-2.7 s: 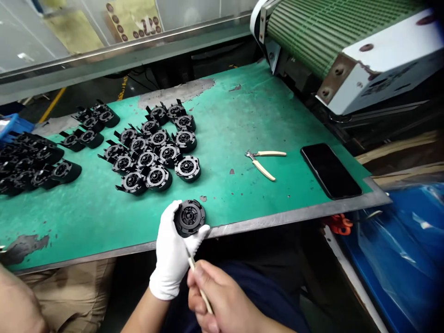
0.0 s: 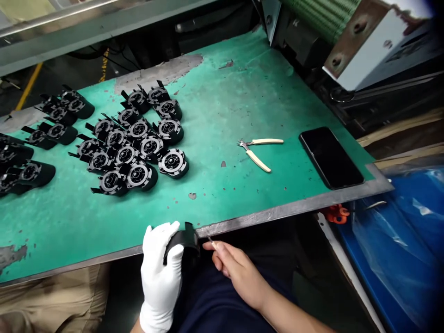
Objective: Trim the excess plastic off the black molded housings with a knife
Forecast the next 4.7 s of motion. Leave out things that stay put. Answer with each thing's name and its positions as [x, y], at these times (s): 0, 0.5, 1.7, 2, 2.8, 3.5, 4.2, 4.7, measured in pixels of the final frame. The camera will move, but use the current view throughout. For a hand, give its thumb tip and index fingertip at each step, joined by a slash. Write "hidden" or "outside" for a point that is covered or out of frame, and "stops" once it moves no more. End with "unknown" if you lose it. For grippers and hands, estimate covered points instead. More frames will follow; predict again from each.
black round molded housing: [183, 247] [184, 243] [188, 267] [176, 251] [178, 250] [179, 252] stops
cream-handled trimming knife: [214, 245] [204, 242] [205, 246] [205, 248] [201, 244] [202, 246] [201, 245] [199, 244]
left hand: [176, 245]/[176, 228] [178, 249]/[177, 230] [201, 290]/[176, 232] [186, 255]/[173, 224] [190, 250]/[183, 243] [192, 250]/[184, 249] [192, 250]/[186, 253] [192, 254]/[190, 257]
right hand: [217, 244]/[207, 256] [207, 243]/[212, 261] [195, 243]/[190, 255] [205, 249]/[197, 257] [203, 246]/[192, 252] [205, 245]/[198, 257] [203, 243]/[204, 262] [202, 244]/[207, 262]

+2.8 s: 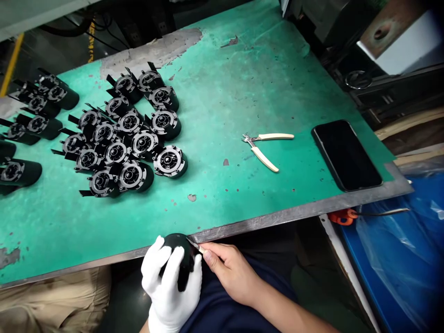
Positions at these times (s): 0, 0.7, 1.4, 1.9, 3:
left hand: [191, 254]/[182, 251] [192, 255]/[183, 257] [192, 254]/[186, 261] [192, 258]/[190, 265] [192, 258]/[192, 268]
right hand: [204, 252]/[192, 258] [206, 251]/[198, 262] [204, 249]/[205, 266] [203, 250]/[208, 267] [204, 248]/[220, 262]

